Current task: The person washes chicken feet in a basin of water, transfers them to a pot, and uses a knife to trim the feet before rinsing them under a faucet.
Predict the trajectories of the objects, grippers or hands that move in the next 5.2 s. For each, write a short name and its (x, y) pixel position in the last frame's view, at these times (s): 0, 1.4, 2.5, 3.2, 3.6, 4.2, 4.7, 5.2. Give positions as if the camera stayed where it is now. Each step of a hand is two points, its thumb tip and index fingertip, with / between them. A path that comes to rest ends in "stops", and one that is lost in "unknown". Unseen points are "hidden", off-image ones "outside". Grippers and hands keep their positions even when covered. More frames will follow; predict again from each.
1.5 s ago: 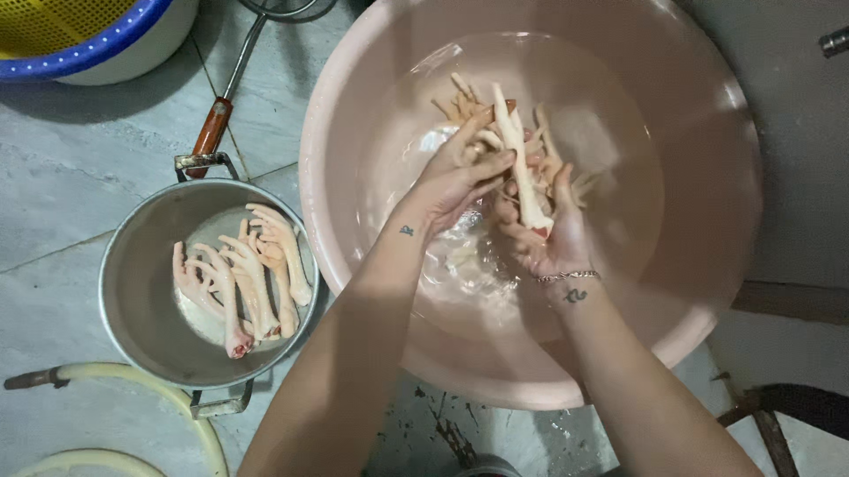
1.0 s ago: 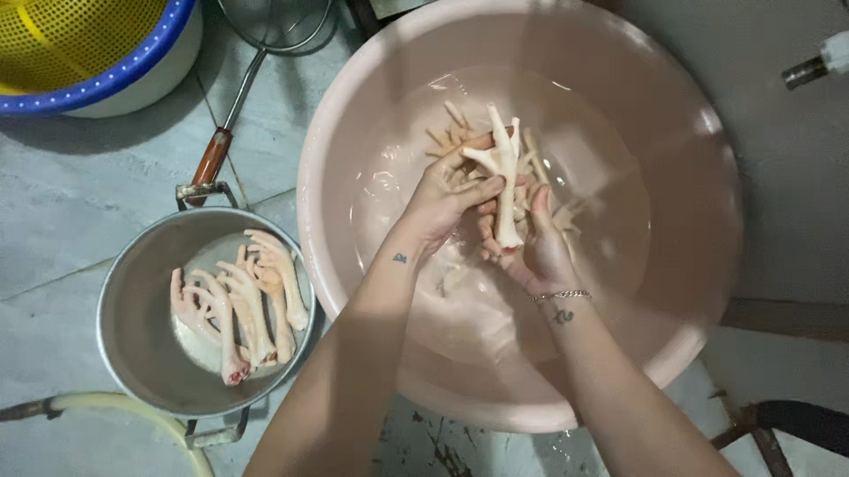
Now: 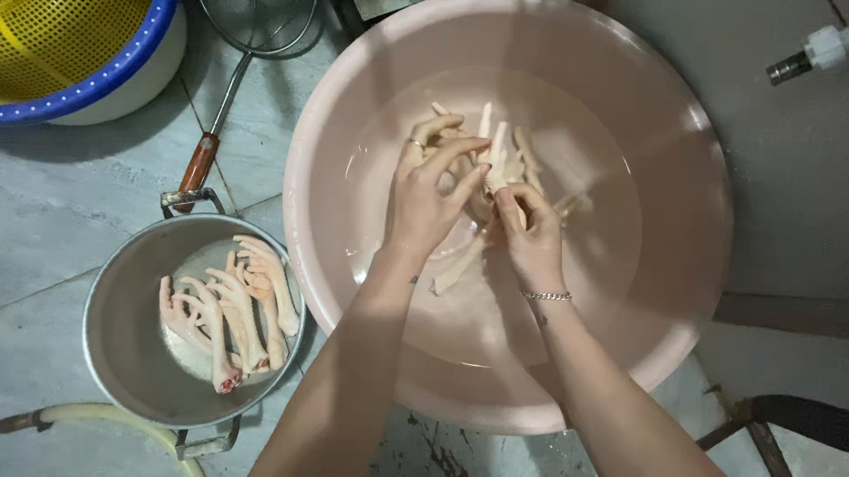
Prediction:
pale chicken foot: (499, 170) (468, 214) (167, 303) stops
cream chicken foot: hidden hidden (476, 183) (491, 187) (511, 197) (459, 198) (464, 200) (470, 203)
left hand: (488, 175)/(487, 149) (467, 205)/(460, 218) (476, 197)/(471, 219) (484, 153)/(500, 159) (494, 174)/(520, 168) (480, 191)/(468, 200) (473, 213)/(451, 222) (491, 209)/(474, 203)
right hand: (503, 193)/(495, 200) (476, 235)/(471, 250) (471, 241)/(489, 214) (505, 190)/(501, 242) (515, 186)/(512, 247) (465, 225)/(457, 249) (449, 260)/(447, 289) (501, 216)/(481, 247)

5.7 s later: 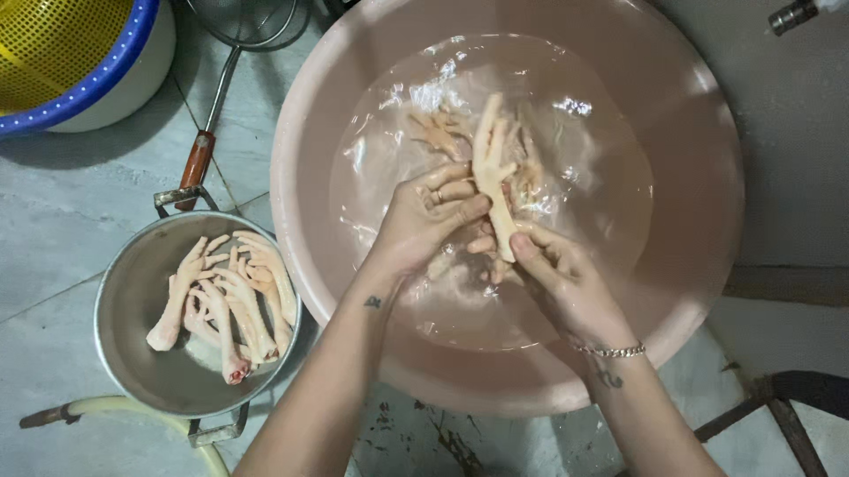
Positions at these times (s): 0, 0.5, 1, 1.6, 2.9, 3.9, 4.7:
cream chicken foot: (492, 179) (331, 139) (269, 212) (199, 295) stops
slender peach chicken foot: hidden hidden (485, 269) (487, 203) (503, 211) (509, 204) (477, 207)
left hand: (491, 201)/(482, 171) (333, 169)/(312, 141) (246, 335)/(259, 298) (500, 222)/(485, 200) (496, 215)/(492, 185) (508, 208)/(524, 208) (454, 173)/(467, 183)
right hand: (517, 245)/(488, 238) (484, 239)/(473, 225) (471, 263)/(469, 261) (492, 258)/(500, 228) (503, 244)/(502, 230) (502, 242)/(521, 224) (497, 223)/(480, 265)

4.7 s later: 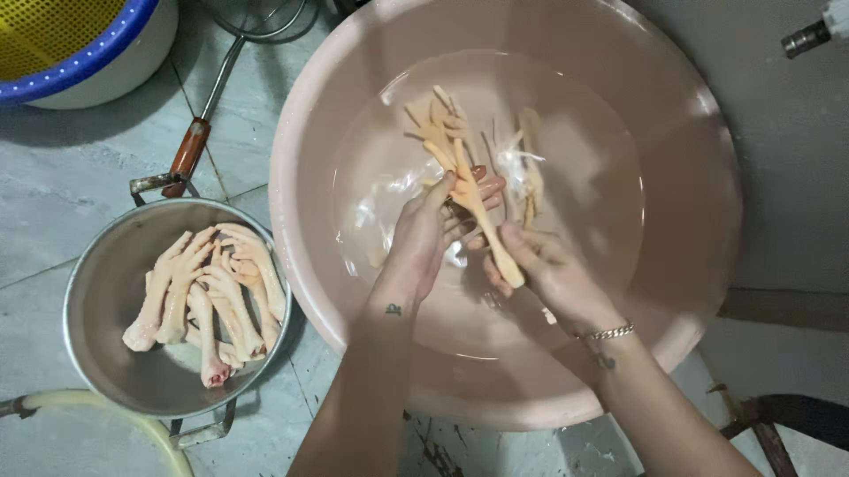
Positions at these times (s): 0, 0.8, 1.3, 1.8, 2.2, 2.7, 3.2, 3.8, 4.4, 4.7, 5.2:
slender peach chicken foot: (479, 212) (473, 179) (468, 183) (456, 207) (436, 222) (436, 211) (435, 194) (336, 231) (217, 277) stops
yellow-toed chicken foot: hidden (531, 169) (531, 169) (531, 169) (526, 169) (488, 188) (508, 235) (480, 226) (515, 188) (518, 190) (537, 224)
left hand: (457, 175)/(469, 187) (428, 168)/(474, 186) (454, 173)/(497, 178) (469, 218)/(460, 209) (450, 256)/(449, 263) (467, 225)/(460, 220) (452, 203)/(431, 198) (315, 249)/(279, 189) (507, 219)/(504, 243) (521, 219)/(509, 231) (523, 230)/(522, 200)
right hand: (499, 228)/(479, 270) (488, 248)/(488, 212) (475, 267)/(481, 216) (472, 288)/(485, 266) (518, 206)/(534, 194) (498, 223)/(498, 198) (518, 233)/(528, 201) (500, 217)/(509, 216) (526, 182)/(517, 203) (536, 176)/(519, 208) (520, 184)/(494, 217)

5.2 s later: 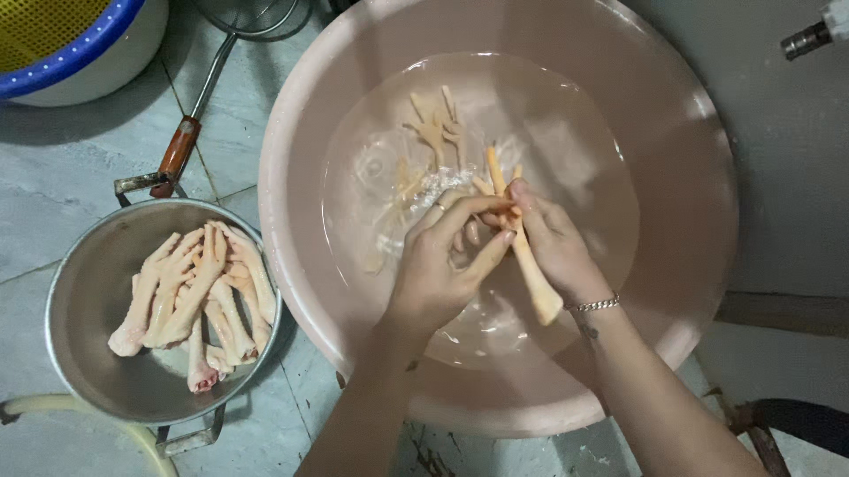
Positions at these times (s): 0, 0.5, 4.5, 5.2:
yellow-toed chicken foot: (521, 241) hidden hidden (444, 434)
left hand: (512, 240)/(511, 209) outside (92, 366)/(164, 181) (445, 374)/(476, 379)
right hand: (511, 191)/(485, 225) outside unknown

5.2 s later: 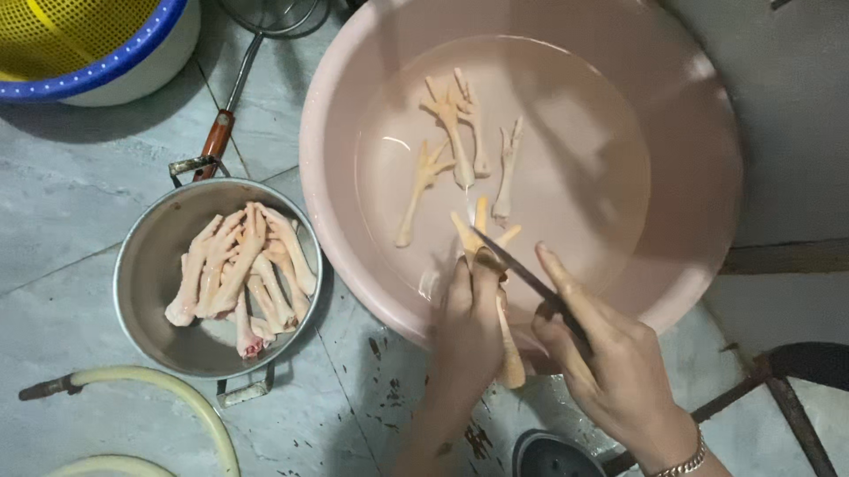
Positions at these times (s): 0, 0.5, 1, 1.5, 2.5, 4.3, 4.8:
yellow-toed chicken foot: (494, 285) (501, 289) (497, 290) (500, 293) (501, 292) (472, 292) (466, 291)
small black knife: (537, 285) (523, 290) (521, 289) (519, 287) (521, 282) (584, 262) (584, 260)
left hand: (484, 275)/(507, 285) (504, 304)/(493, 250) (496, 299)/(491, 273) (490, 276)/(498, 247) (491, 277)/(495, 253) (466, 264)/(523, 297) (463, 260)/(528, 278)
right hand: (549, 325)/(544, 259) (537, 320)/(527, 262) (532, 314)/(520, 263) (529, 310)/(514, 269) (529, 304)/(513, 267) (601, 273)/(564, 241) (602, 272)/(561, 245)

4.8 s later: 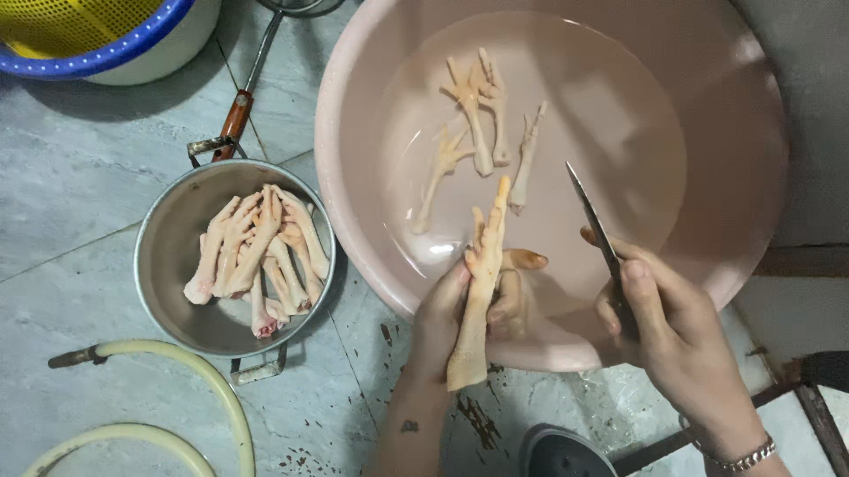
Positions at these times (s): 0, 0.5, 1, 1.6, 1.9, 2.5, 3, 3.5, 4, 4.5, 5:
yellow-toed chicken foot: (480, 285) (508, 282) (506, 282) (502, 279) (503, 276) (481, 279) (218, 243) (251, 242) stops
red-ended chicken foot: (435, 176) (435, 176) (435, 176) (435, 176) (435, 176) (435, 176) (435, 176) (450, 145) (511, 150) (523, 173) (523, 182)
small black knife: (610, 258) (528, 281) (525, 275) (524, 268) (517, 256) (635, 155) (604, 157) (622, 121) (579, 130) (561, 153) (559, 156)
left hand: (478, 252)/(547, 275) (496, 276)/(514, 276) (491, 259)/(516, 265) (498, 254)/(528, 276) (494, 249)/(518, 244) (479, 249)/(502, 286) (228, 233)/(238, 231) (455, 175)/(438, 147) (498, 125)/(509, 163) (501, 136)/(525, 136) (515, 136)/(510, 134)
right hand: (629, 272)/(585, 240) (543, 309)/(533, 254) (535, 304)/(528, 245) (536, 292)/(518, 249) (528, 280)/(512, 251) (648, 174)/(625, 153) (578, 172)/(601, 191) (594, 137)/(612, 141) (573, 151)/(587, 121) (541, 161)/(530, 186) (529, 171)/(521, 190)

